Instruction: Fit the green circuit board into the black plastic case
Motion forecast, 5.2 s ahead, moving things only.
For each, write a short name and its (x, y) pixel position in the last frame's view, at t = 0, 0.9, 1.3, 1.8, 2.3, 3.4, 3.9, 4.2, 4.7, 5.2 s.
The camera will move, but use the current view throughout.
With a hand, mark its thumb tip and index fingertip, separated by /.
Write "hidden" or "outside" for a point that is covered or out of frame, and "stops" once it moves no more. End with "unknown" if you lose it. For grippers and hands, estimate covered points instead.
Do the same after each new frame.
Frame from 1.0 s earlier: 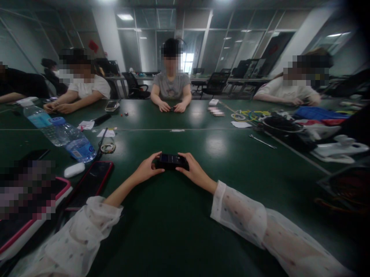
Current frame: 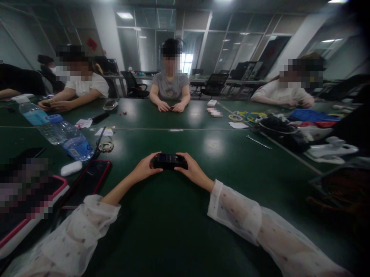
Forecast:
black plastic case: (171, 161) (170, 161) (172, 159) (175, 157) (210, 144) (217, 150) (217, 149) (217, 149) (217, 150) (217, 146)
right hand: (177, 168)/(176, 155) (177, 168)/(177, 155) (177, 167)/(178, 154) (181, 165)/(184, 151) (209, 153)/(221, 145) (214, 153)/(226, 149) (215, 153)/(226, 149) (215, 153)/(226, 150) (215, 153)/(226, 150) (216, 151)/(225, 146)

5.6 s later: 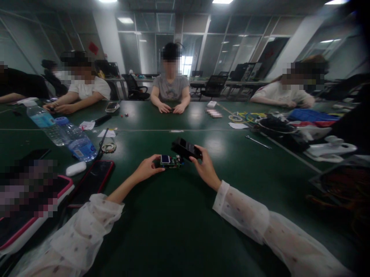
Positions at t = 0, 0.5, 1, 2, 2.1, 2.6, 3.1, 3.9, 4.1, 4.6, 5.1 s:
black plastic case: (187, 150) (176, 156) (174, 157) (173, 161) (173, 161) (173, 161) (173, 161) (177, 158) (186, 148) (215, 148) (214, 151)
left hand: (164, 170)/(163, 158) (163, 170)/(163, 154) (164, 171)/(162, 150) (164, 170)/(163, 156) stops
right hand: (192, 157)/(195, 146) (183, 163)/(182, 151) (181, 164)/(180, 151) (179, 169)/(178, 155) (179, 169)/(178, 156) (180, 168)/(179, 155) (180, 168)/(179, 155) (180, 166)/(182, 153) (191, 158)/(197, 146) (215, 154)/(225, 149) (210, 155)/(223, 147)

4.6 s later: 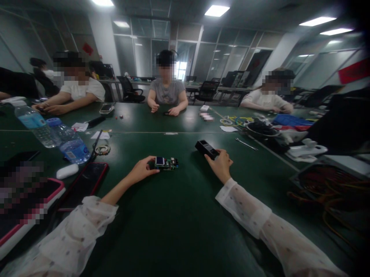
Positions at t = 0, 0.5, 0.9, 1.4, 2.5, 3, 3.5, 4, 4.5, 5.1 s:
black plastic case: (208, 150) (207, 152) (204, 151) (174, 156) (168, 164) (168, 163) (170, 162) (172, 158) (191, 146) (204, 153)
right hand: (208, 155)/(217, 150) (203, 156)/(215, 149) (204, 155)/(212, 150) (179, 163)/(180, 151) (174, 172)/(174, 158) (175, 171)/(174, 157) (175, 171)/(175, 157) (176, 167)/(178, 154) (191, 154)/(200, 146) (201, 158)/(212, 151)

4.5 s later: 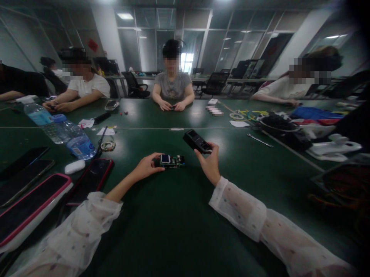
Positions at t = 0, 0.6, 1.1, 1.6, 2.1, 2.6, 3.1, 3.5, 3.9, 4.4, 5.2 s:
black plastic case: (198, 142) (211, 150) (211, 150) (207, 147) (177, 152) (174, 157) (172, 160) stops
right hand: (197, 150)/(207, 143) (207, 155)/(220, 148) (208, 155)/(219, 150) (209, 153)/(215, 144) (184, 160)/(185, 146) (182, 163)/(180, 150) (179, 169)/(177, 153) stops

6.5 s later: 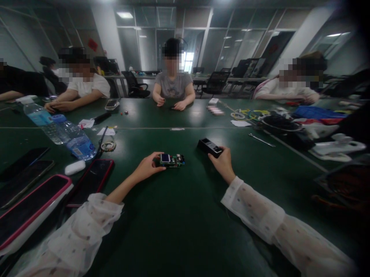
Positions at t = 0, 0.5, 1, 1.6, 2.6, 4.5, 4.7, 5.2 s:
black plastic case: (210, 148) (210, 149) (210, 149) (189, 164) (175, 190) (218, 161) stops
green circuit board with small screen: (172, 160) (172, 160) (172, 161) (171, 170) hidden (172, 188) stops
left hand: (165, 169)/(164, 154) (165, 169)/(165, 154) (165, 169)/(164, 154) (164, 181)/(163, 164) (162, 204)/(162, 177) (161, 201)/(161, 179) stops
right hand: (210, 153)/(219, 147) (208, 152)/(220, 146) (209, 153)/(218, 147) (193, 174)/(199, 160) (182, 205)/(183, 184) (216, 169)/(229, 162) (218, 170)/(230, 163) (214, 169)/(229, 161)

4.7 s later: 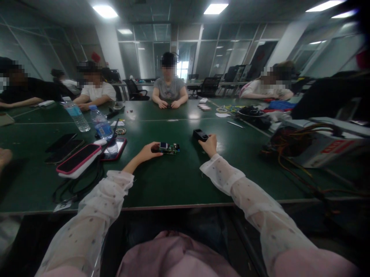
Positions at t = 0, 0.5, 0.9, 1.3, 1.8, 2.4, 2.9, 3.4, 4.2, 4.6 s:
black plastic case: (201, 136) (200, 137) (201, 136) (200, 134) (175, 139) (171, 144) (171, 144) (171, 144) (172, 144) (170, 147)
right hand: (200, 141)/(208, 136) (198, 141)/(208, 135) (199, 138)/(208, 134) (200, 138)/(206, 132) (179, 146)/(179, 135) (176, 150)/(175, 139) (176, 151)/(175, 139) (176, 150)/(175, 139) (177, 150)/(176, 139) (176, 153)/(175, 142)

